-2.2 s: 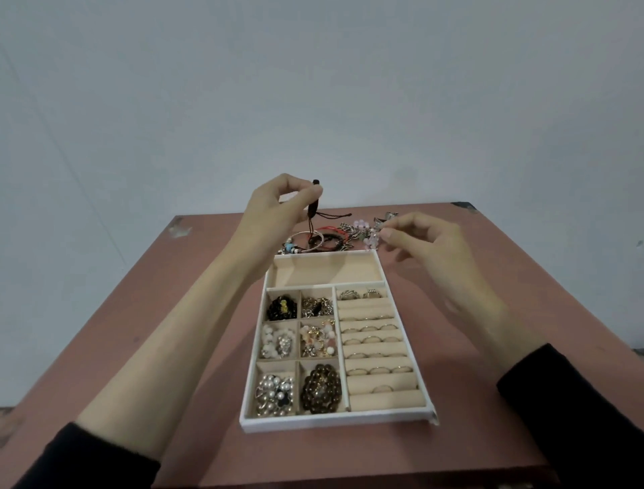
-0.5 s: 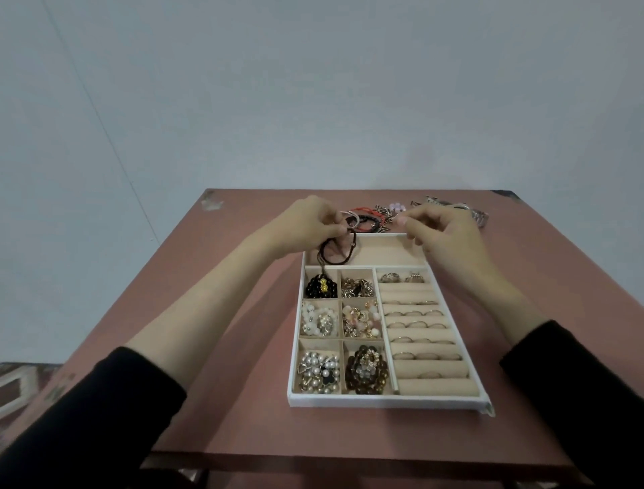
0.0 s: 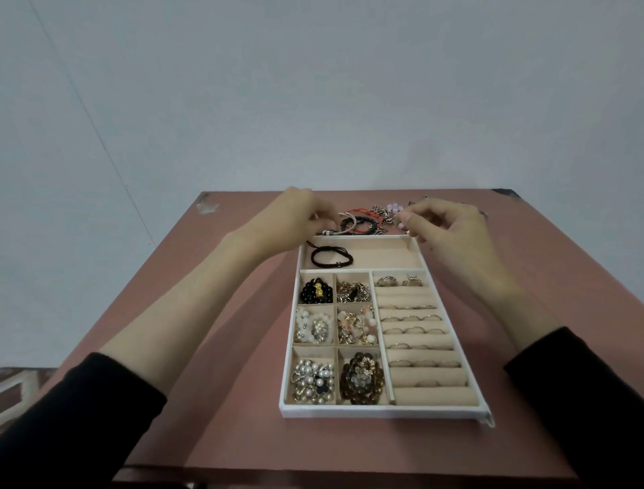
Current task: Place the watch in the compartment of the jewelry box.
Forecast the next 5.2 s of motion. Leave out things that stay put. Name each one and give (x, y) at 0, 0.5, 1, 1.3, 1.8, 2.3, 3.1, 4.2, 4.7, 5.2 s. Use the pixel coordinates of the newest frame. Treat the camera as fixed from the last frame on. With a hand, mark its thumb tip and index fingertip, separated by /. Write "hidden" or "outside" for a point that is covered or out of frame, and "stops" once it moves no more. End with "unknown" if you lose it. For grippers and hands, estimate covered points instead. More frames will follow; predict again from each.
silver bangle with blue charms: (341, 223) (341, 223) (341, 223) (339, 223) (332, 207) (321, 187) (326, 205) (339, 253) (332, 254) (327, 256)
thick black braided bracelet: (359, 226) (359, 226) (359, 226) (359, 226) (359, 226) (359, 226) (358, 207) (368, 181) (343, 195) (329, 249)
left hand: (333, 220)/(343, 221) (298, 236)/(302, 234) (326, 237)/(325, 245) (323, 224)/(338, 224) (330, 201)/(328, 201) (296, 185)/(300, 183) (302, 199)/(306, 198) (329, 230)/(329, 238) (316, 233)/(318, 239) (287, 221)/(305, 220)
right hand: (401, 211)/(396, 218) (402, 213)/(395, 220) (403, 213)/(396, 220) (401, 213)/(395, 221) (404, 210)/(397, 218) (371, 221)/(364, 219) (365, 201)/(368, 200) (383, 168)/(387, 165) (352, 178)/(355, 176) (337, 232)/(336, 233)

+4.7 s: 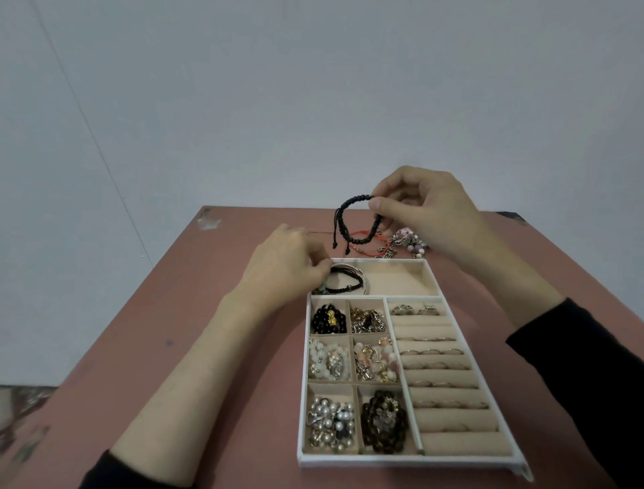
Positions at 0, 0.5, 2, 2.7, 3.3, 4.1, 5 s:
thick black braided bracelet: (359, 219) (340, 273) (342, 277) stops
red string bracelet: (368, 244) (368, 244) (376, 243) (323, 217) (318, 226) (321, 228) (324, 227)
silver link chain: (392, 244) (392, 244) (392, 244) (392, 244) (386, 240) (412, 206) (429, 47)
left hand: (327, 255)/(328, 262) (297, 243)/(315, 242) (362, 251)/(363, 248) (299, 201)/(303, 203) (296, 211)/(301, 214) (301, 213)/(304, 215) (305, 216)/(310, 222)
right hand: (369, 202)/(373, 200) (349, 256)/(348, 256) (448, 224)/(441, 224) (395, 251)/(378, 235) (387, 252)/(396, 253) (424, 169)/(429, 168) outside

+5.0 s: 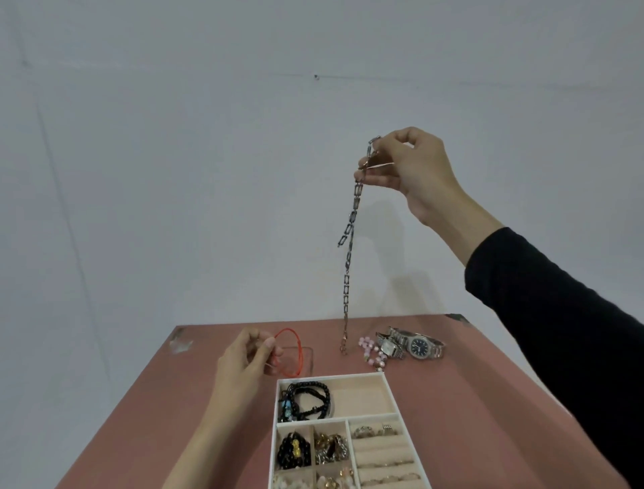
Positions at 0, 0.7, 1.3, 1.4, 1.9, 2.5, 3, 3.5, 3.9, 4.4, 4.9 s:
red string bracelet: (287, 353) (290, 357) (291, 365) (290, 365) (290, 365) (291, 365) (301, 372) (310, 400) (309, 402) stops
silver link chain: (352, 224) (359, 198) (346, 247) (345, 260) (342, 325) (336, 397) (341, 405) stops
pink bead bracelet: (372, 353) (372, 353) (372, 353) (372, 353) (372, 353) (372, 353) (372, 353) (372, 353) (372, 353) (371, 354) (358, 329)
left hand: (271, 341)/(275, 347) (274, 344)/(278, 348) (278, 344)/(284, 344) (278, 344)/(284, 344) (275, 345)/(280, 346) (276, 345)/(281, 346) (288, 349)/(291, 351) (301, 374)/(295, 382) (299, 384)/(300, 391) (292, 353)/(287, 359) (281, 349)/(281, 350)
right hand: (375, 148)/(381, 146) (390, 59)/(390, 58) (367, 128)/(371, 129) (364, 150)/(367, 151) (344, 263)/(347, 265) (334, 374)/(338, 370) (343, 377)/(337, 377) (375, 354)/(368, 355) (406, 346)/(394, 343) (377, 352)/(370, 349) (361, 298)/(360, 304)

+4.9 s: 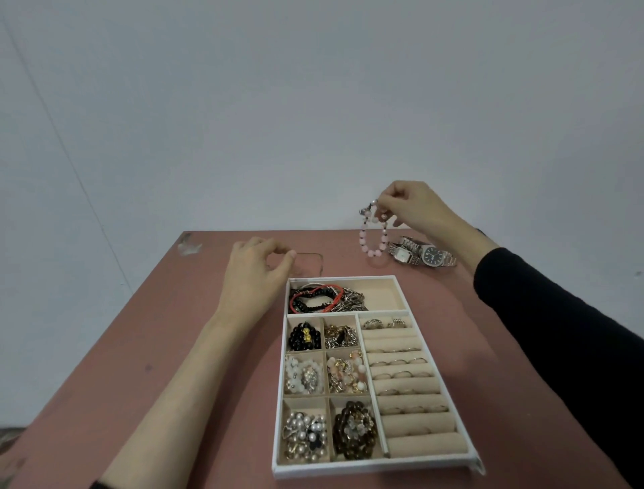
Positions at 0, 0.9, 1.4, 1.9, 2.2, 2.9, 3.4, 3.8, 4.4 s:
pink bead bracelet: (373, 231) (310, 299) (315, 298) stops
steel watch with round dark dial: (433, 256) (433, 256) (433, 256) (430, 255) (432, 255) (363, 211) (340, 242) (302, 230) (323, 233)
left hand: (291, 249)/(291, 250) (277, 248)/(284, 243) (279, 250)/(288, 245) (292, 252)/(298, 247) (291, 254)/(298, 248) (313, 246)/(311, 221) (317, 243)/(313, 249) (280, 222)/(286, 220) (305, 233)/(312, 230)
right hand: (377, 201)/(376, 207) (326, 276)/(328, 280) (330, 280)/(338, 284) (428, 250)/(423, 242) (438, 258)/(443, 259) (366, 207)/(367, 210) (351, 236)/(332, 235) (325, 271)/(318, 241) (326, 250)/(331, 257)

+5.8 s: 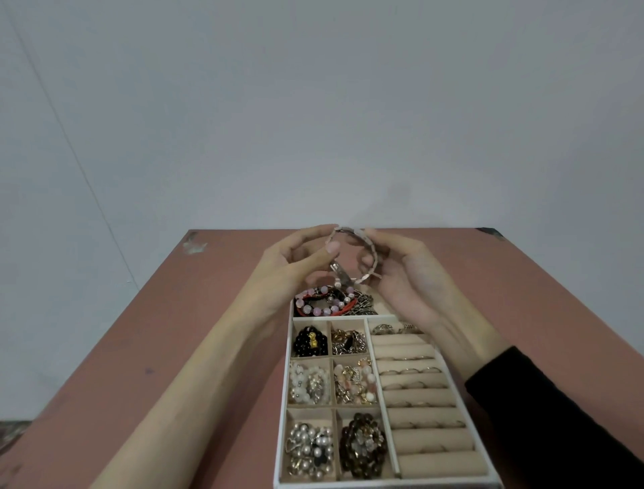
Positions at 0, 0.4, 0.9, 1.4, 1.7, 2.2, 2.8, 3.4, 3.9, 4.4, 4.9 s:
steel watch with round dark dial: (352, 247) (323, 259) (373, 263) (380, 287) (381, 293) stops
silver watch with square white dial: (419, 255) (419, 255) (419, 255) (419, 255) (419, 255) (422, 255) (390, 226) (348, 228) (330, 227) (338, 233) (346, 254)
left hand: (342, 248)/(341, 229) (318, 239)/(328, 249) (362, 269)/(358, 256) (368, 283)/(368, 279) (366, 284)/(363, 275) (328, 249)/(328, 241) (335, 247)/(337, 227) (319, 232)/(324, 210) (311, 233)/(303, 203) (326, 233)/(318, 201) (351, 255)/(345, 224)
right hand: (363, 233)/(343, 240) (335, 269)/(338, 254) (386, 261)/(385, 257) (394, 279)/(388, 282) (389, 283)/(387, 281) (418, 253)/(421, 251) (385, 229)/(393, 236) (373, 245)/(369, 217) (343, 253)/(342, 248) (342, 246)/(340, 255) (346, 237)/(332, 250)

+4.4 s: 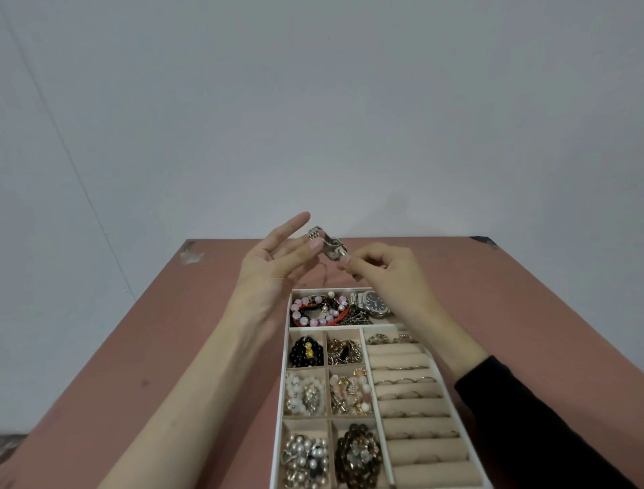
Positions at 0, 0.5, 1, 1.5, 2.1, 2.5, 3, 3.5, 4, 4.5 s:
silver watch with square white dial: (331, 248) (338, 269) (344, 278) (326, 274) (342, 282) (342, 299) (344, 284) (344, 292) (338, 290) (339, 302)
left hand: (321, 245)/(313, 213) (346, 266)/(340, 235) (342, 261)/(347, 235) (318, 255)/(324, 236) (331, 249)/(333, 251) (348, 263)/(352, 251) (321, 248)/(329, 251) (342, 275)/(352, 280) (346, 263)/(340, 280) (344, 248)/(348, 279)
right hand: (338, 257)/(336, 266) (341, 248)/(327, 261) (346, 243)/(333, 262) (365, 244)/(352, 254) (361, 252)/(373, 268) (352, 248)/(340, 272) (364, 243)/(363, 260) (374, 233)/(379, 250) (367, 247)/(369, 258) (334, 277)/(336, 256)

